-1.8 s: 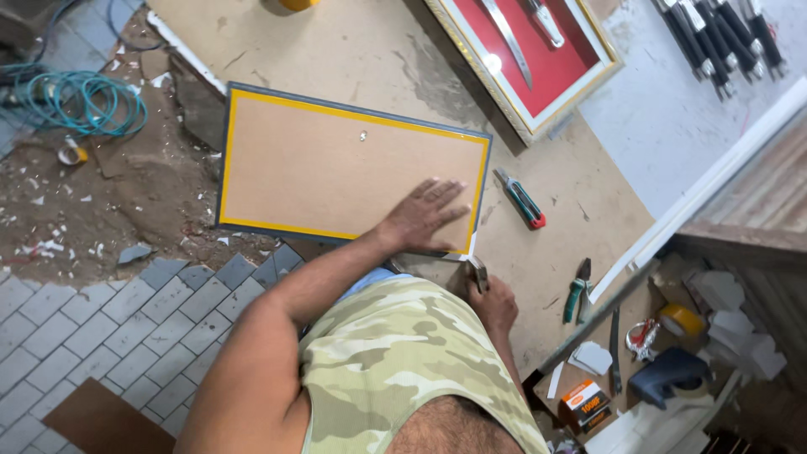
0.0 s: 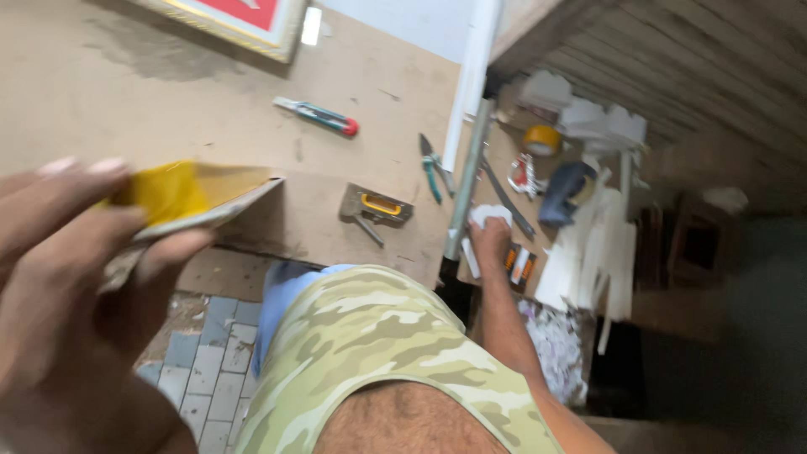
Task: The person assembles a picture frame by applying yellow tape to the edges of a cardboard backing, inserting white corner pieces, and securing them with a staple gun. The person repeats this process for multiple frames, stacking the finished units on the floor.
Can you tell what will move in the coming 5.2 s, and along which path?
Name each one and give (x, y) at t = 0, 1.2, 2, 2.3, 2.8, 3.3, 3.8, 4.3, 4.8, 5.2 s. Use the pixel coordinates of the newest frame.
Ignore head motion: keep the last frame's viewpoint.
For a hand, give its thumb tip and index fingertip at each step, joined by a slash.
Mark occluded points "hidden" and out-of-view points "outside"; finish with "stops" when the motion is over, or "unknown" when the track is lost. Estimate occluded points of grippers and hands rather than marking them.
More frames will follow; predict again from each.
picture frame with yellow-taped backing: hidden outside (113, 185) (26, 244) (126, 356) (117, 191) (130, 183) (114, 175) (143, 184) (143, 189)
metal staple gun: (375, 211) (375, 211) (375, 211) (375, 211) (375, 211) (375, 211) (375, 211) (343, 201) (321, 223) (321, 229)
white card corner piece: hidden (411, 84) (318, 77) (316, 164) (322, 381) (288, 226) (298, 215) stops
right hand: (469, 221)/(483, 224) (443, 123)/(455, 117) (342, 111)/(374, 86) (335, 149)/(353, 134) (330, 385)/(341, 341) (313, 229)/(303, 226) (316, 228)/(302, 221) (353, 230)/(357, 197) (328, 234)/(342, 228) (319, 237)/(335, 231)

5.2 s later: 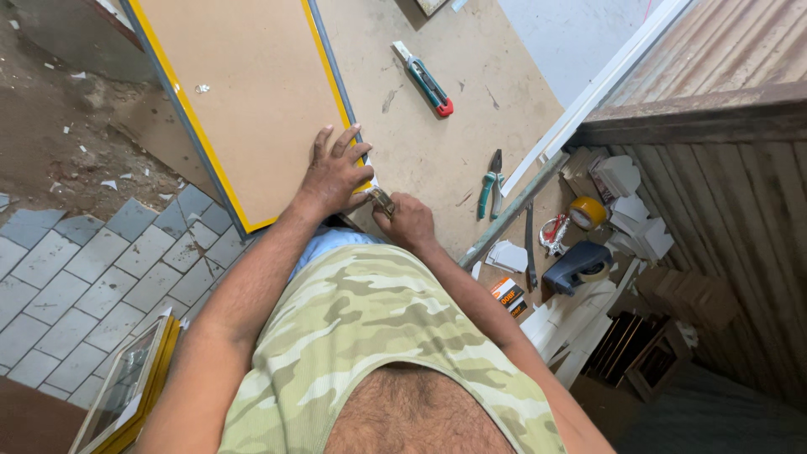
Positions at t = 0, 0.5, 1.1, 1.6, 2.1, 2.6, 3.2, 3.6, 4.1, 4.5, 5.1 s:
picture frame with yellow-taped backing: (240, 88) (237, 62) (213, 55) (325, 127) (343, 123) (384, 104) (401, 116) (363, 124) (273, 141) (246, 133) (218, 120)
metal staple gun: (382, 202) (428, 191) (469, 217) stops
white card corner piece: (369, 179) (362, 173) (387, 178) (416, 183) hidden hidden hidden hidden hidden (401, 58) (385, 46)
white card corner piece: hidden hidden hidden hidden (522, 249) (489, 188) (481, 181) (492, 197) (456, 252) (407, 189) (398, 180)
left hand: (367, 195)/(365, 178) (235, 120)/(167, 89) (277, 136)/(247, 135) (306, 131)/(286, 126) (446, 211)/(438, 182) (488, 196)/(498, 167) (485, 181)/(502, 166) (474, 205)/(493, 189) (318, 194)/(337, 146) (302, 189)/(331, 164) (389, 195)/(399, 173)
right hand: (376, 208)/(391, 209) (401, 209)/(423, 191) (381, 195)/(381, 161) (515, 235)/(533, 234) (531, 252)/(529, 253) (500, 213)/(508, 209) (465, 187)/(478, 183) (479, 204)/(501, 199) (444, 255)/(467, 247) (411, 197)/(411, 195) (407, 208)/(409, 189)

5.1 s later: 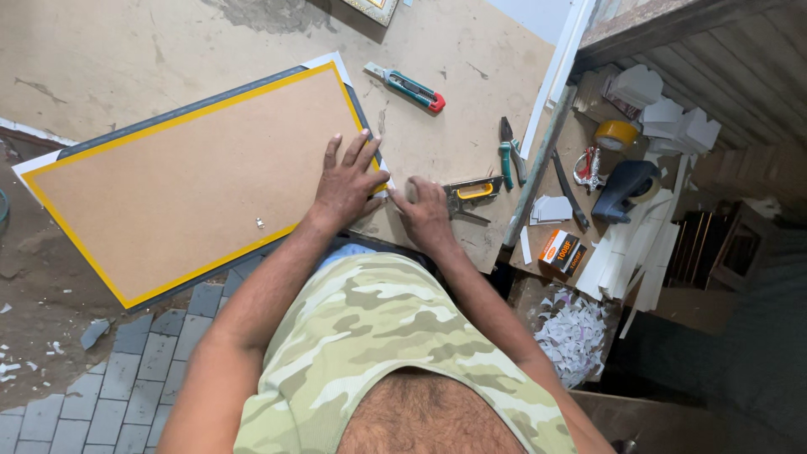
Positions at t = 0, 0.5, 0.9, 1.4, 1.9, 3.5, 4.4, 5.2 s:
picture frame with yellow-taped backing: (202, 183) (202, 184) (196, 184) (199, 184) (203, 194) (333, 257) (360, 423) (379, 350)
metal staple gun: (470, 197) (448, 202) (397, 201) (396, 204) (459, 194) stops
white card corner piece: (386, 184) (387, 185) (384, 178) (384, 181) (378, 175) (449, 222) hidden hidden
white card corner piece: hidden hidden hidden hidden hidden (526, 218) (526, 219) (552, 192)
left hand: (381, 201)/(384, 178) (382, 200)/(381, 182) (379, 196)/(379, 179) (381, 198)/(380, 178) (334, 181)/(318, 139) (298, 308)/(281, 298) (510, 312)/(473, 307) (503, 234)/(541, 221)
right hand: (403, 208)/(399, 189) (445, 220)/(455, 205) (392, 212)/(408, 211) (390, 206)/(410, 212) (372, 222)/(369, 186) (502, 223)/(513, 224) (506, 221)/(523, 219) (584, 214)/(606, 199)

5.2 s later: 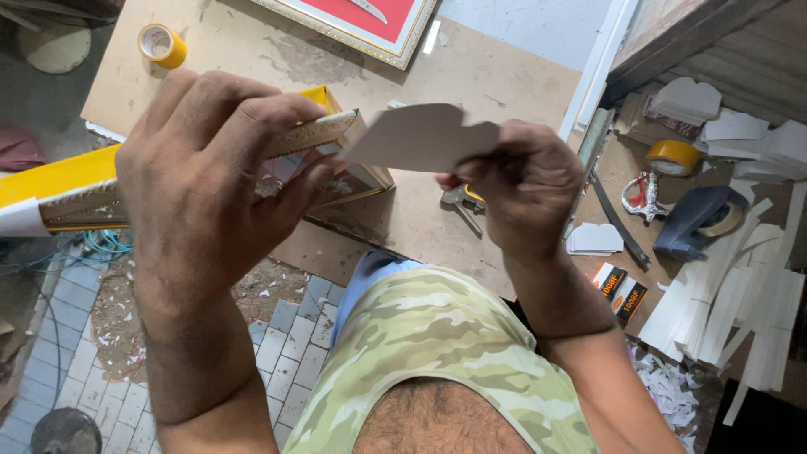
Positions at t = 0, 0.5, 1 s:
picture frame with yellow-taped backing: (189, 177) (221, 164) (230, 232)
white card corner piece: (419, 139) (351, 122) (376, 221)
left hand: (335, 152)/(300, 116) (348, 138)/(316, 112) (364, 238)/(338, 211)
right hand: (470, 161)/(484, 144) (398, 142)/(409, 117) (355, 249)/(382, 204)

